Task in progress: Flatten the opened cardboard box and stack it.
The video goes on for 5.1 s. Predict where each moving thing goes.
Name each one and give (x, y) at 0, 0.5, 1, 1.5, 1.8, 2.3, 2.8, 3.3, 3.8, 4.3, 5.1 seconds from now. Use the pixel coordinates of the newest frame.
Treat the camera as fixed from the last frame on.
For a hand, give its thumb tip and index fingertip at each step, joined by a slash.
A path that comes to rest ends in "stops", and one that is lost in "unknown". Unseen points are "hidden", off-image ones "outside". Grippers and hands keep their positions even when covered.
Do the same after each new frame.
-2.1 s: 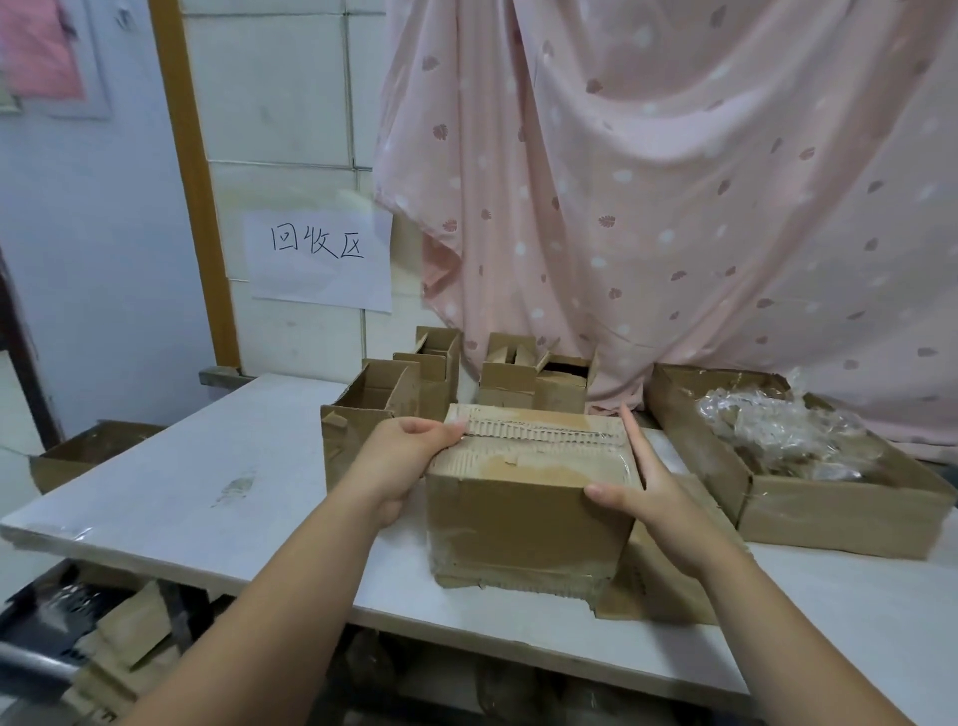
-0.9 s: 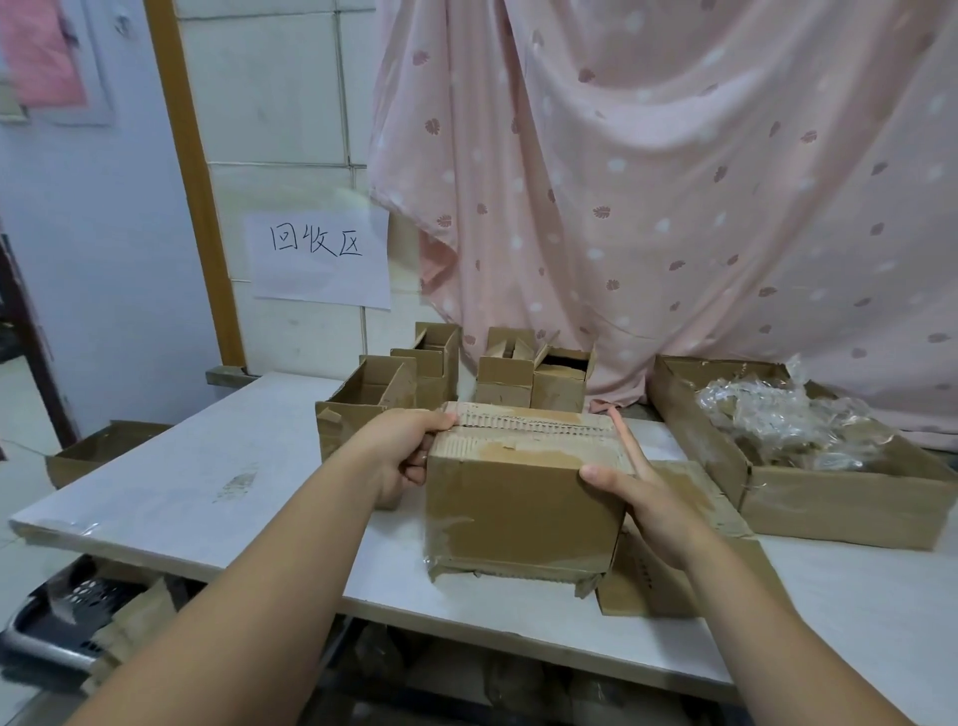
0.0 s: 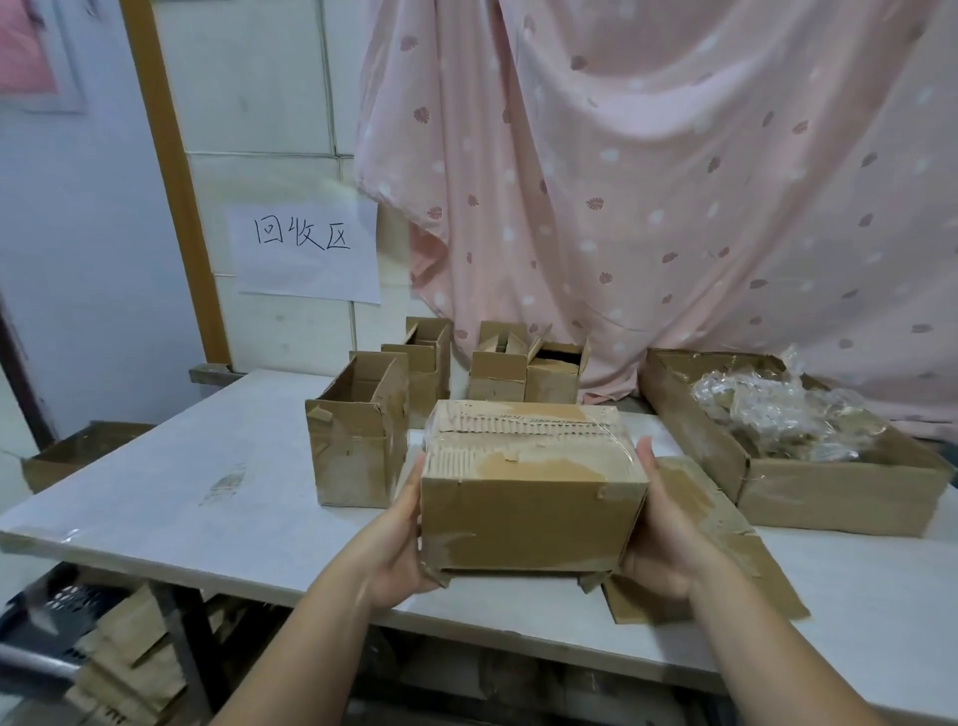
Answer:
worn brown cardboard box: (531, 488) (533, 480) (530, 496) (515, 506) (513, 495) (511, 482) (492, 513) stops
clear packing tape strip: hidden (419, 426) (419, 426) (419, 426) (419, 426) (419, 426) (419, 426) (419, 426) (376, 475) (385, 479) (359, 492)
left hand: (422, 452)/(470, 486) (428, 468)/(478, 469) (423, 474)/(476, 490) (417, 454)/(464, 469) (418, 455)/(455, 469) (409, 465)/(445, 475) (402, 493)/(419, 497) (404, 464)/(418, 477) (379, 445)/(393, 470) (388, 442)/(385, 444) (394, 492)/(414, 482)
right hand: (639, 436)/(560, 461) (659, 437)/(544, 463) (632, 432)/(548, 481) (617, 431)/(544, 471) (616, 430)/(547, 456) (609, 432)/(545, 455) (577, 467)/(541, 485) (564, 451)/(541, 447) (517, 458)/(505, 437) (510, 461)/(511, 443) (510, 459)/(512, 441)

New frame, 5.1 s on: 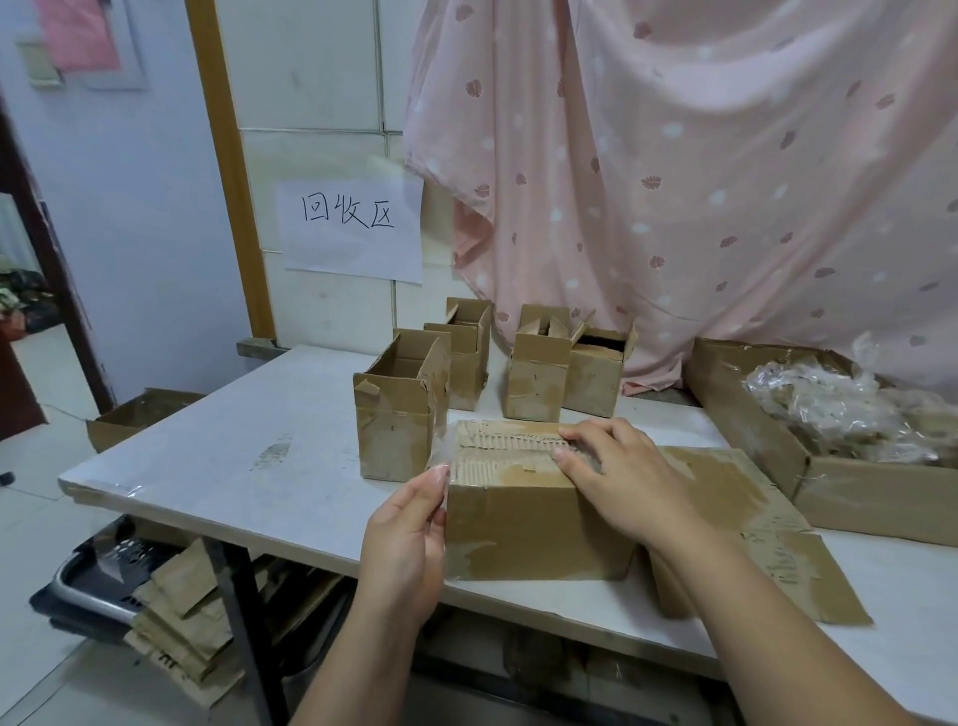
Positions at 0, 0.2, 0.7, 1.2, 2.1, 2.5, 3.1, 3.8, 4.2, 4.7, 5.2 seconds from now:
worn brown cardboard box: (536, 503) (536, 505) (537, 505) (537, 509) (534, 503) (531, 479) (497, 473) (475, 485) (475, 484) (473, 487) (486, 492)
clear packing tape strip: (446, 455) (443, 457) (440, 463) (463, 440) (473, 438) (464, 434) (436, 429) (418, 422) (421, 421) (414, 439) (393, 408)
left hand: (442, 468)/(461, 459) (438, 473)/(463, 468) (422, 468)/(435, 482) (428, 405)/(424, 392) (478, 432)/(471, 437) (466, 415)/(472, 428) (439, 392)/(427, 403) (372, 397)/(400, 423) (427, 476)/(428, 485) (387, 455)/(394, 473) (351, 399)/(359, 406)
right hand: (557, 442)/(557, 425) (557, 443)/(557, 426) (557, 442)/(556, 426) (551, 445)/(552, 425) (543, 449)/(556, 415) (445, 486)/(466, 439) (443, 510)/(444, 444) (440, 493)/(427, 445) (442, 493)/(426, 438) (456, 504)/(426, 447) (509, 512)/(450, 480)

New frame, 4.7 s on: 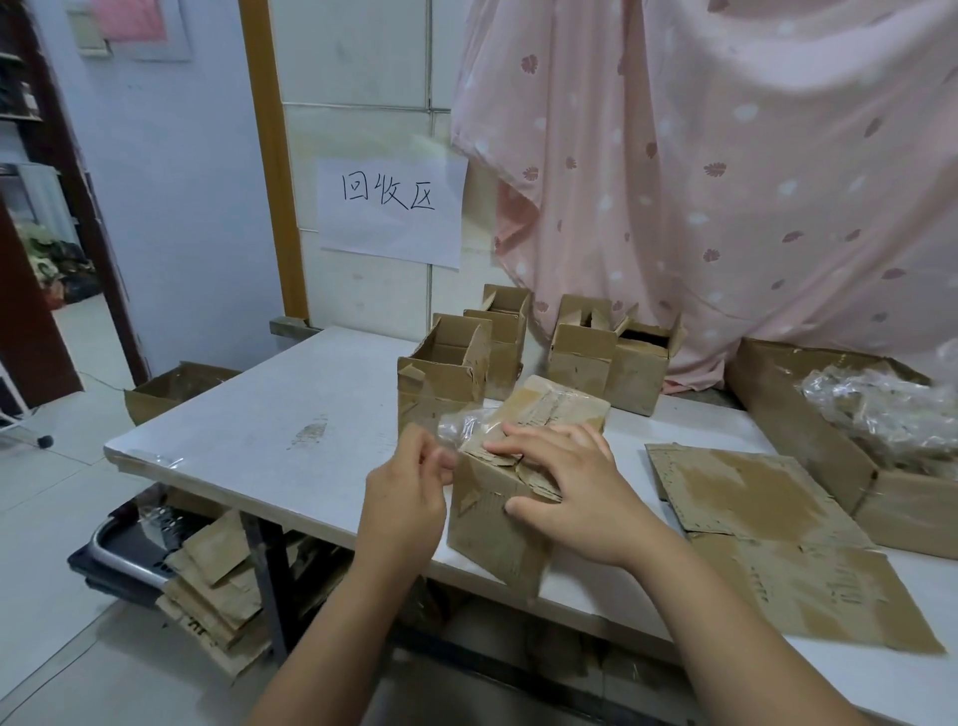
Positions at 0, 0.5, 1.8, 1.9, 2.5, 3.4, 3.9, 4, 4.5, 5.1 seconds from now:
worn brown cardboard box: (524, 482) (537, 488) (580, 531) stops
clear packing tape strip: (463, 428) (444, 395) hidden hidden hidden hidden (493, 408) (492, 419) (457, 458) (456, 471)
left hand: (434, 443)/(443, 463) (402, 383)/(411, 392) (524, 403)/(519, 418) (519, 398)/(516, 413) (510, 386)/(507, 406) (533, 407)/(534, 411) (479, 402)/(478, 409) (466, 413)/(485, 419) (426, 454)/(443, 442) (502, 467)/(487, 441)
right hand: (507, 498)/(475, 438) (561, 510)/(502, 473) (561, 522)/(566, 429) (555, 523)/(566, 431) (534, 507)/(542, 413) (533, 506)/(563, 416) (534, 503)/(556, 414) (533, 504)/(546, 416) (531, 499)/(546, 415) (530, 495)/(545, 414)

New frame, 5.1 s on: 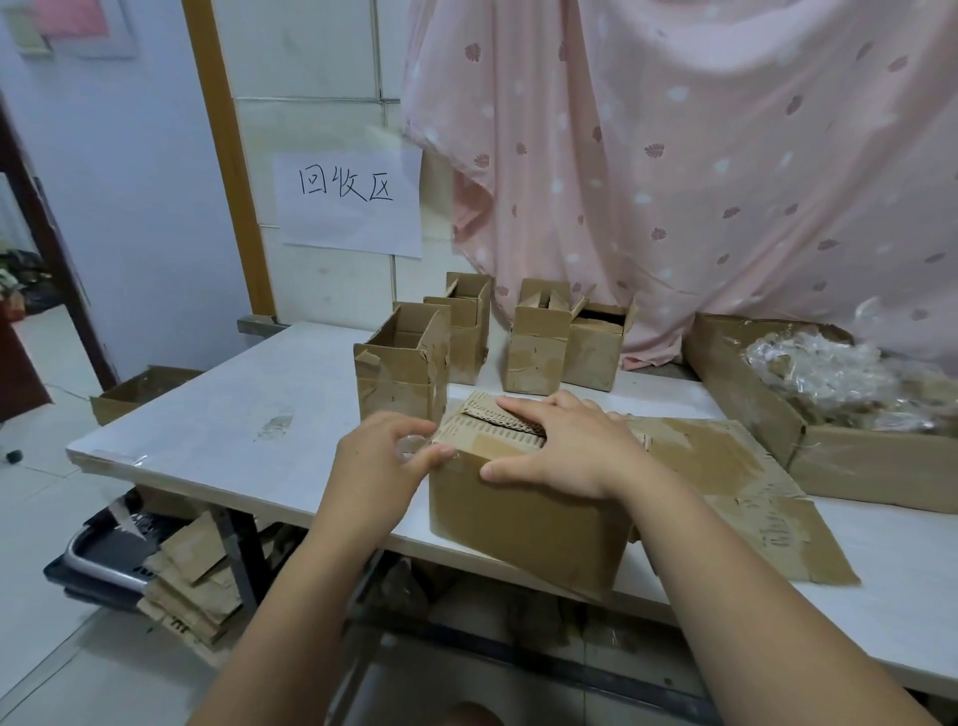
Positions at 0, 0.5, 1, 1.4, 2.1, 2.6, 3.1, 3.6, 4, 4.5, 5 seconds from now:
worn brown cardboard box: (528, 498) (530, 496) (533, 498) (533, 498) (536, 484) (537, 485) (538, 490) (541, 488) (538, 472) (541, 472) (534, 481)
clear packing tape strip: (410, 446) (462, 413) (518, 378) (602, 354) (864, 319) hidden hidden hidden hidden hidden hidden
left hand: (452, 439)/(439, 417) (341, 420)/(369, 387) (515, 379)/(521, 322) (582, 352)/(589, 327) (624, 431)/(619, 412) (625, 429)/(623, 409) (637, 443)/(621, 412) (618, 403)/(606, 383) (605, 382)/(585, 397) (638, 399)/(591, 441) (538, 466)/(526, 481)
right hand: (477, 463)/(495, 389) (478, 461)/(497, 388) (495, 415)/(527, 331) (595, 355)/(603, 341) (821, 344)/(830, 313) (767, 381)/(802, 369) (793, 379)/(838, 327) (608, 438)/(587, 376) (616, 401)/(622, 375) (618, 407)/(604, 415) (559, 459)/(576, 410)

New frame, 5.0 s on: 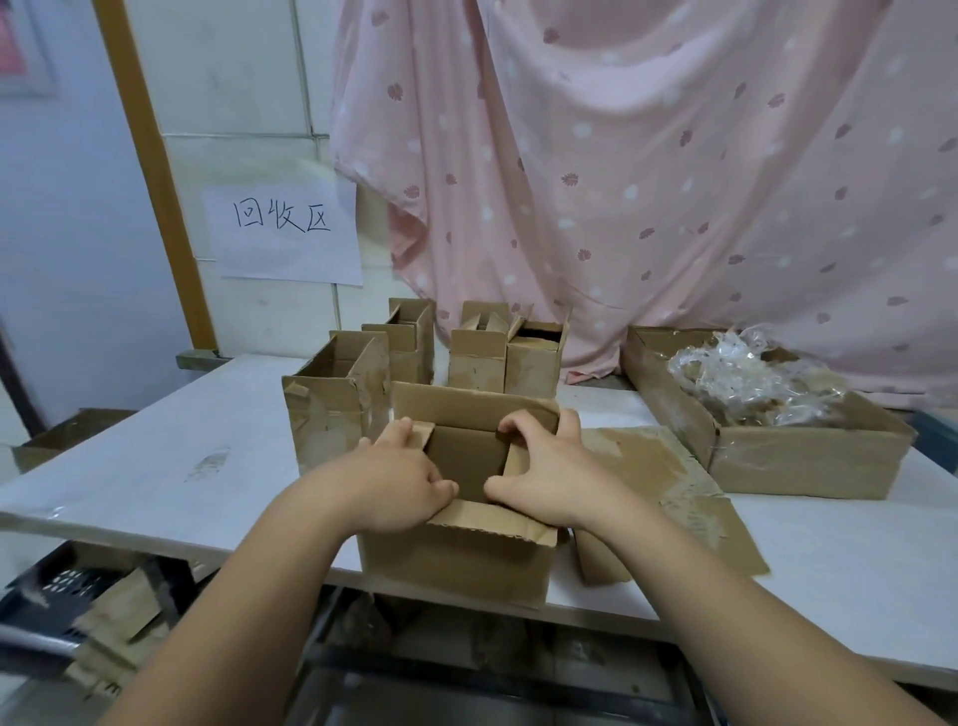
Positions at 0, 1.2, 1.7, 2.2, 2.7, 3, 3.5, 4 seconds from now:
worn brown cardboard box: (461, 501) (515, 385) (512, 430) (553, 399) (543, 401) (557, 415) (587, 436) (616, 561)
left hand: (458, 486)/(452, 502) (333, 361)/(375, 363) (409, 405)/(442, 436) (439, 431)/(478, 418) (463, 401)/(481, 414) (450, 409)/(488, 423) (468, 458)/(492, 447) (473, 487)/(496, 464)
right hand: (480, 477)/(499, 429) (618, 440)/(597, 375) (602, 453)/(578, 418) (611, 453)/(605, 466) (606, 462)/(591, 456) (624, 472)/(583, 453) (649, 433)/(604, 424) (691, 399)/(625, 439)

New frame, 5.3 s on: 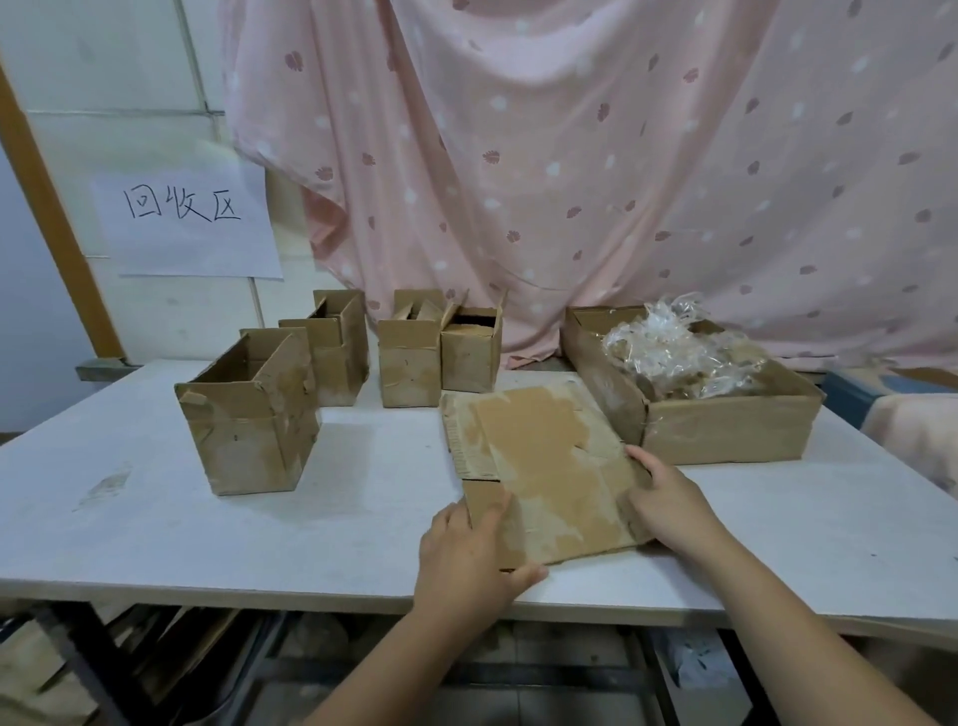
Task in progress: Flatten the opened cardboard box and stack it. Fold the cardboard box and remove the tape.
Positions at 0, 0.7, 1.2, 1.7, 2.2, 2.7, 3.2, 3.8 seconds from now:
worn brown cardboard box: (546, 472) (550, 454) (526, 451) (452, 458) stops
small cardboard box marked 2-2: (250, 412) (250, 412) (250, 412) (245, 399) (268, 426) (334, 506) (346, 505) (317, 513)
left hand: (547, 556)/(504, 478) (522, 519)/(508, 466) (386, 470)/(349, 435) (300, 442)/(168, 428) (262, 465)/(142, 439) (280, 505)/(231, 403) (313, 453)/(306, 403) (196, 452)/(228, 406)
right hand: (629, 485)/(618, 437) (579, 487)/(593, 465) (540, 502)/(552, 460) (401, 497)/(394, 462) (393, 482)/(398, 452) (365, 399)/(369, 423) (381, 478)/(353, 401) (360, 432)/(343, 416)

